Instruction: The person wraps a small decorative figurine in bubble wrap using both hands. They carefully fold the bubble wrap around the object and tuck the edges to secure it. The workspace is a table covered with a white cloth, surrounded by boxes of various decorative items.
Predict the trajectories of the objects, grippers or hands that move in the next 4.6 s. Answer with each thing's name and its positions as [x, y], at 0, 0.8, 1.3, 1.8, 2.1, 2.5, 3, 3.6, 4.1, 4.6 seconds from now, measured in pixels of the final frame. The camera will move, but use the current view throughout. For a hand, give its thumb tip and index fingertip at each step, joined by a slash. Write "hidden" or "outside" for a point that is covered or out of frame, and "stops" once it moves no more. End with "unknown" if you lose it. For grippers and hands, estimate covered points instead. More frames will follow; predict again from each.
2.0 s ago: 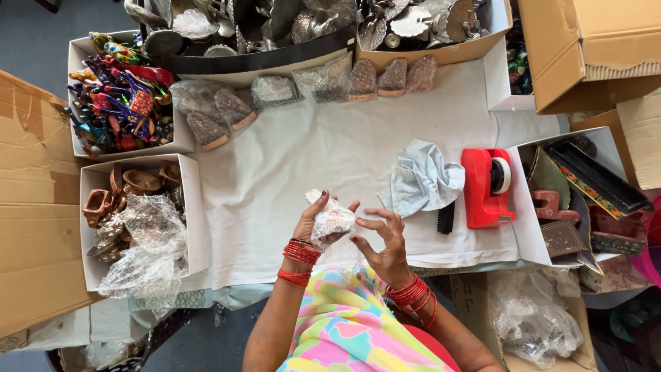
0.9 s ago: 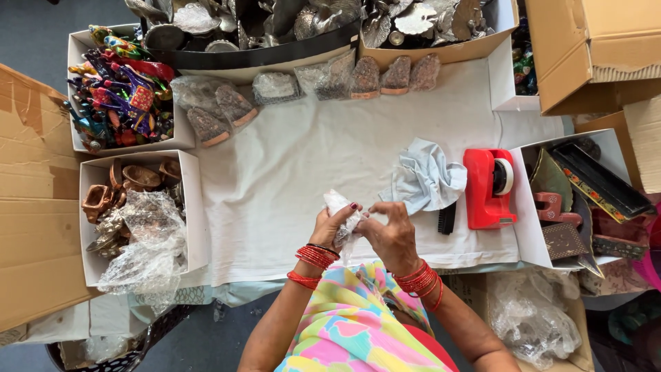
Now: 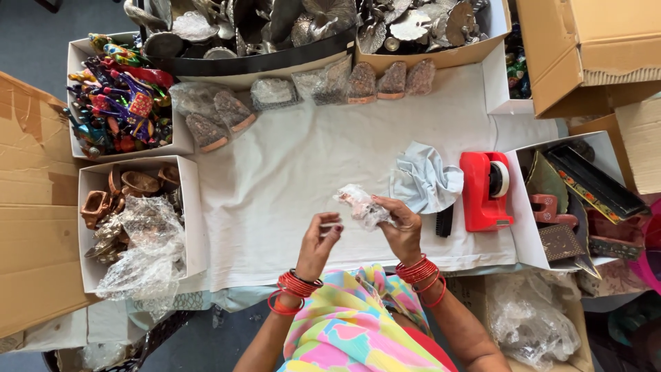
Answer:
small figurine in bubble wrap: [366, 208] [358, 218] [356, 224] [348, 220] [350, 220] [348, 219] [345, 231] [349, 241] stops
left hand: [339, 227]/[339, 211] [353, 220]/[355, 203] [348, 224]/[355, 205] [358, 236]/[353, 205] [356, 244]/[340, 199] [360, 241]/[348, 197] [357, 246]/[343, 210] [359, 252]/[354, 219] [358, 252]/[343, 211] [359, 254]/[351, 210]
right hand: [374, 220]/[374, 200] [360, 223]/[365, 211] [362, 225]/[358, 218] [360, 224]/[358, 221] [358, 225]/[359, 208] [358, 224]/[355, 209] [355, 228]/[348, 214] [358, 240]/[359, 224] [355, 234]/[347, 215] [357, 233]/[351, 220]

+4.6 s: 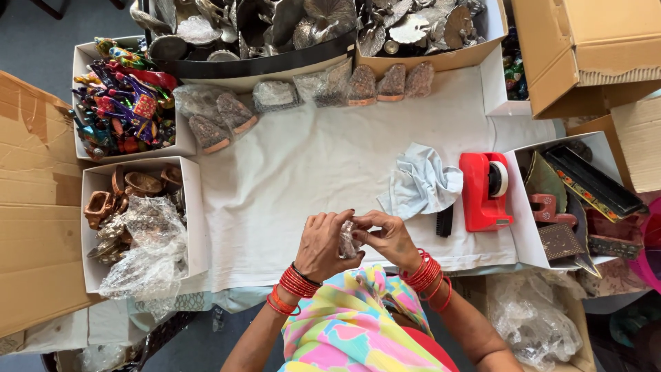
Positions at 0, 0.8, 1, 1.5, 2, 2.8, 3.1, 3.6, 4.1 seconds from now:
small figurine in bubble wrap: [347, 238] [348, 239] [354, 240] [350, 238] [351, 234] [349, 232] [347, 225] [349, 225] [344, 219]
left hand: [360, 254]/[351, 210] [363, 258]/[347, 209] [355, 250]/[357, 221] [346, 236]/[346, 222] [350, 234]/[349, 232] [351, 237]/[351, 230] [343, 227]/[347, 221] [346, 224]/[347, 223] [339, 217]/[341, 218]
right hand: [357, 233]/[351, 221] [351, 233]/[352, 218] [357, 229]/[361, 221] [357, 247]/[351, 233] [359, 243]/[354, 237] [361, 242]/[353, 240] [359, 232]/[358, 221] [360, 236]/[354, 229] [347, 237]/[346, 222]

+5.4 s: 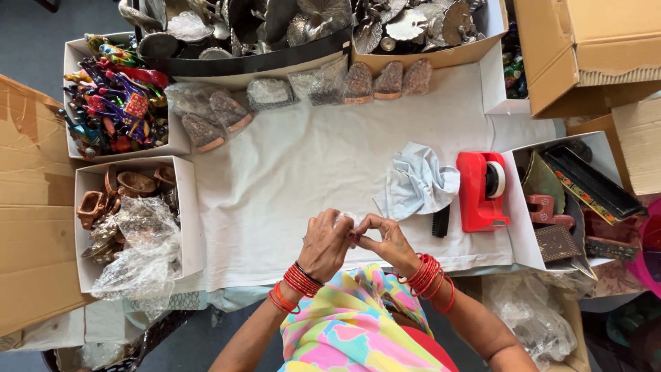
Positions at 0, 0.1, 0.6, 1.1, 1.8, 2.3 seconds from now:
small figurine in bubble wrap: [349, 226] [347, 227] [345, 225] [345, 235] [344, 249] [349, 242]
left hand: [350, 234]/[350, 224] [344, 226]/[345, 220] [340, 218]/[341, 218] [349, 228]/[347, 220] [340, 219]/[344, 224] [339, 213]/[350, 221]
right hand: [353, 240]/[355, 237] [351, 236]/[350, 229] [351, 232]/[349, 221] [361, 227]/[359, 218] [364, 236]/[358, 222] [370, 228]/[363, 212]

